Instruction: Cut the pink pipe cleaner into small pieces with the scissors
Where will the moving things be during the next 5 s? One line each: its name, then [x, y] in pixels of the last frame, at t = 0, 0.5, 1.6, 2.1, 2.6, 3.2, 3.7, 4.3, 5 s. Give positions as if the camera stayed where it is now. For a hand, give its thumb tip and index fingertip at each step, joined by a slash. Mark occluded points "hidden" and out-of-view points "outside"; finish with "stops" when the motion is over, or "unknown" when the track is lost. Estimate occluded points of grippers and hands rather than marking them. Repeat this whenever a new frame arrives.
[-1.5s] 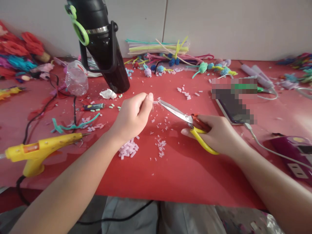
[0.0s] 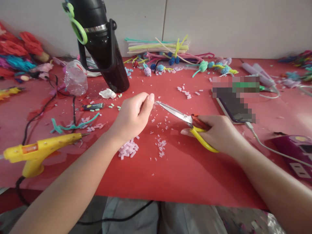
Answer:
scissors with yellow and red handles: [188, 120] [189, 119] [188, 119] [189, 120] [191, 117] [185, 121] [185, 120] [192, 114] [203, 103]
short pink pipe cleaner piece: [156, 103] [154, 103] [155, 103] [156, 103] [146, 116] hidden hidden hidden hidden
short pink pipe cleaner piece: hidden hidden hidden hidden hidden hidden hidden [170, 82] [182, 129]
left hand: [156, 96]/[148, 113] [152, 95]/[144, 113] [154, 96]/[147, 113] [154, 96]/[146, 113] [148, 112]/[133, 122] [162, 93]/[158, 95] [191, 99]/[190, 96] [170, 84]/[167, 84] [179, 129]/[177, 125]
right hand: [180, 133]/[209, 131] [180, 133]/[209, 131] [181, 133]/[210, 131] [180, 133]/[209, 132] [183, 130]/[208, 130] [184, 130]/[202, 132] [185, 129]/[200, 130] [188, 125]/[207, 128] [185, 132]/[199, 128]

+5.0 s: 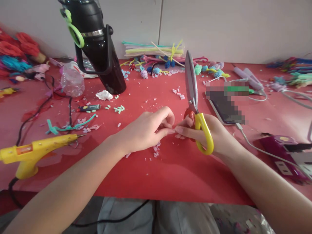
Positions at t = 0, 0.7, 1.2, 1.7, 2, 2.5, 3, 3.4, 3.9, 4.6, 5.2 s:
scissors with yellow and red handles: [194, 105] [202, 102] [197, 105] [187, 116] [184, 120] stops
short pink pipe cleaner piece: [175, 131] [176, 127] [172, 125] [147, 107] [150, 109] [151, 107] stops
left hand: [172, 131]/[170, 126] [173, 127]/[171, 129] [170, 124]/[169, 127] [144, 107]/[140, 115] [147, 108]/[144, 113] [147, 107]/[145, 112] [147, 107]/[146, 112] [147, 106]/[146, 111] [148, 106]/[147, 111] [148, 106]/[146, 112] [147, 104]/[143, 112]
right hand: [177, 133]/[191, 129] [178, 128]/[195, 126] [175, 129]/[192, 128] [180, 131]/[203, 129] stops

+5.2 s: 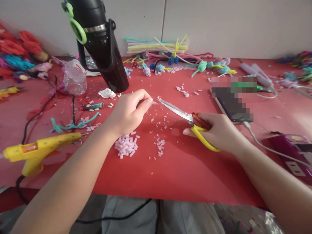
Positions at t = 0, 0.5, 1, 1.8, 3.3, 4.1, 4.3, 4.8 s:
left hand: [151, 101]/[147, 110] [153, 102]/[148, 110] [153, 100]/[148, 110] [153, 99]/[148, 110] [153, 97]/[148, 110] [153, 96]/[147, 111] stops

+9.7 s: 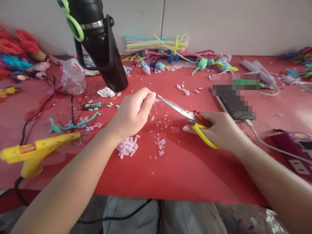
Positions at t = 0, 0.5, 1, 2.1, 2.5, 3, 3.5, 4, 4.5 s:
scissors with yellow and red handles: [191, 116] [190, 116] [193, 113] [182, 121] [185, 117] [205, 96] [208, 97] [208, 97] [199, 105]
short pink pipe cleaner piece: [157, 99] [157, 98] [141, 127] hidden hidden hidden hidden hidden hidden
short pink pipe cleaner piece: hidden hidden hidden hidden [187, 85] [179, 120] [182, 121] [185, 123] [169, 108]
left hand: [157, 94]/[150, 109] [157, 95]/[151, 107] [143, 124]/[132, 129] [189, 93]/[187, 91] [186, 84]/[182, 86] [172, 117]/[173, 122] [177, 119]/[177, 123] [180, 122]/[181, 125] [167, 107]/[163, 118]
right hand: [183, 130]/[209, 128] [183, 131]/[208, 128] [183, 126]/[208, 127] [183, 130]/[200, 129] [185, 127]/[203, 127] [186, 121]/[200, 121] [186, 121]/[201, 121] [186, 123]/[202, 121] [185, 120]/[207, 123]

